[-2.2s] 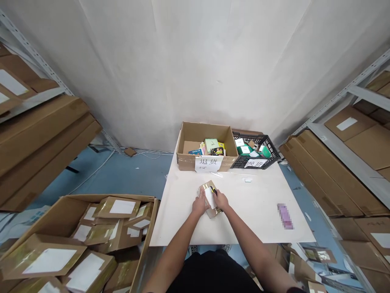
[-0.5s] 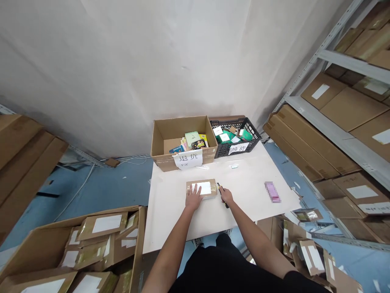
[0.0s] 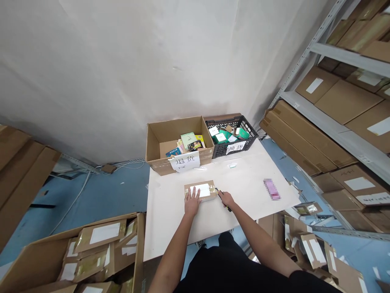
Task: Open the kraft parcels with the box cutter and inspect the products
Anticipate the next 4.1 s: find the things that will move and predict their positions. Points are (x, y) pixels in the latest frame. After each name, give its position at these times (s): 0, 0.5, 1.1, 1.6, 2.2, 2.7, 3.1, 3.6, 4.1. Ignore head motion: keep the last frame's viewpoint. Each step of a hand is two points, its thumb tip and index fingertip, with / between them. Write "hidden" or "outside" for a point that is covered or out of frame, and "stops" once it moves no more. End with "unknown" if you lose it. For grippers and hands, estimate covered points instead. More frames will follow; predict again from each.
small kraft parcel with white label: (200, 192) (201, 190) (212, 192) (215, 188) (222, 184) (222, 184) (223, 185) (213, 190) (214, 192)
black and yellow box cutter: (223, 199) (218, 197) (228, 184) (230, 173) (245, 187) (243, 185) (247, 189) (249, 192) (248, 186)
left hand: (200, 199)/(200, 188) (196, 191)/(194, 183) (208, 199)/(211, 185) (218, 198)/(213, 189) (225, 190)/(222, 182) (225, 191)/(223, 183) (225, 191)/(222, 183) (215, 194)/(210, 189) (212, 194)/(203, 188)
right hand: (218, 190)/(220, 199) (211, 193)/(216, 195) (222, 186)/(227, 185) (224, 178)/(229, 175) (240, 181)/(242, 186) (238, 178)/(240, 183) (240, 184)/(243, 189) (248, 189)/(248, 188) (218, 189)/(222, 181)

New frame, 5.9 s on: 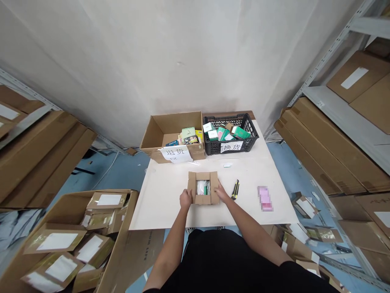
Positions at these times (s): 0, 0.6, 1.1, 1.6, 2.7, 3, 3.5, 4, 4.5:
small kraft parcel with white label: (203, 188) (202, 191) (201, 189) (196, 188) (175, 185) (177, 189) (175, 188) (171, 188) (167, 189)
green and white product box: (204, 188) (204, 188) (204, 188) (204, 188) (185, 185) (186, 182) (183, 183) (189, 172) (204, 184)
left hand: (190, 189)/(190, 192) (202, 203)/(201, 207) (200, 208)/(201, 205) (189, 205)/(192, 206) (167, 203)/(171, 202) (169, 205)/(173, 206) (168, 206)/(172, 205) unknown
right hand: (213, 188)/(215, 177) (214, 188)/(208, 185) (208, 186)/(203, 182) (200, 182)/(200, 170) (178, 192)/(174, 183) (177, 180)/(175, 176) (168, 189)/(170, 179) (181, 177)/(182, 168) (197, 187)/(201, 177)

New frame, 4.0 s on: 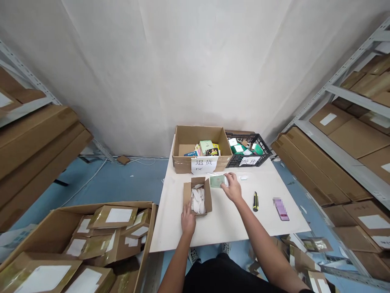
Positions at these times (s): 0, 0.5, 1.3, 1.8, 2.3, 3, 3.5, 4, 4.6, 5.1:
green and white product box: (218, 181) (225, 195) (226, 199) (226, 196) (227, 193) (228, 195) (229, 197) (244, 196) stops
pale blue bottle: hidden hidden hidden hidden hidden hidden (235, 189) (251, 174) (250, 170) (251, 168)
right hand: (223, 184)/(222, 176) (227, 196)/(229, 187) (233, 203)/(230, 192) (233, 202)/(231, 191) (232, 199)/(230, 190) (231, 196)/(230, 192) (235, 191)/(235, 184) (252, 168)/(252, 156) (250, 178)/(251, 157) (251, 182)/(254, 158)

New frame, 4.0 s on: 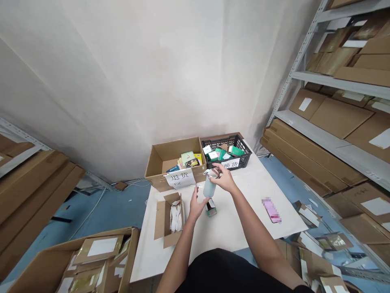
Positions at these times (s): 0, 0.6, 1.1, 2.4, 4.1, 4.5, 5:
left hand: (210, 198)/(198, 184) (207, 177)/(189, 160) (209, 173)/(190, 158) (205, 182)/(199, 171) (207, 202)/(207, 201) (206, 208)/(208, 200) (207, 212)/(209, 207)
right hand: (210, 179)/(211, 165) (205, 189)/(211, 166) (205, 194)/(213, 167) (212, 200)/(212, 184) (210, 213)/(209, 206) (215, 209)/(216, 201) (214, 212)/(212, 207)

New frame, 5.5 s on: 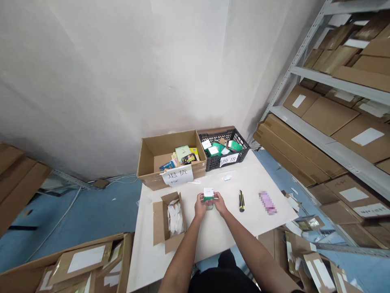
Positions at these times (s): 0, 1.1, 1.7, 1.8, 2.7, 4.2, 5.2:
small kraft parcel with white label: (171, 221) (171, 221) (172, 222) (173, 224) (257, 186) hidden hidden
green and white product box: (208, 196) (217, 142) stops
left hand: (209, 201)/(204, 194) (209, 146)/(206, 138) (171, 214)/(170, 201) (171, 234)/(170, 218) (249, 208)/(251, 206) (364, 259)/(376, 249) outside
right hand: (211, 198)/(211, 193) (222, 149)/(221, 141) (175, 203)/(172, 196) (172, 219)/(169, 213) (262, 213)/(261, 210) outside outside

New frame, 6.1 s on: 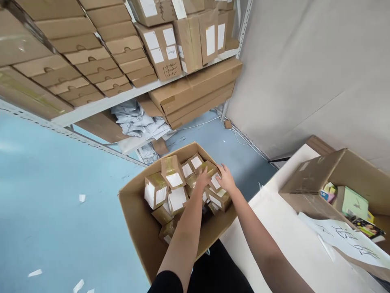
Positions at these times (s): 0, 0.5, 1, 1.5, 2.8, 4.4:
small kraft parcel with white label: (209, 171) (199, 179) (212, 198) outside outside outside
left hand: (212, 178)/(208, 167) (199, 190)/(197, 179) (204, 207)/(208, 192) (300, 280)/(319, 270) outside/(327, 291) outside/(328, 279)
right hand: (217, 175)/(216, 165) (206, 188)/(201, 176) (217, 206)/(216, 190) outside/(335, 281) unknown

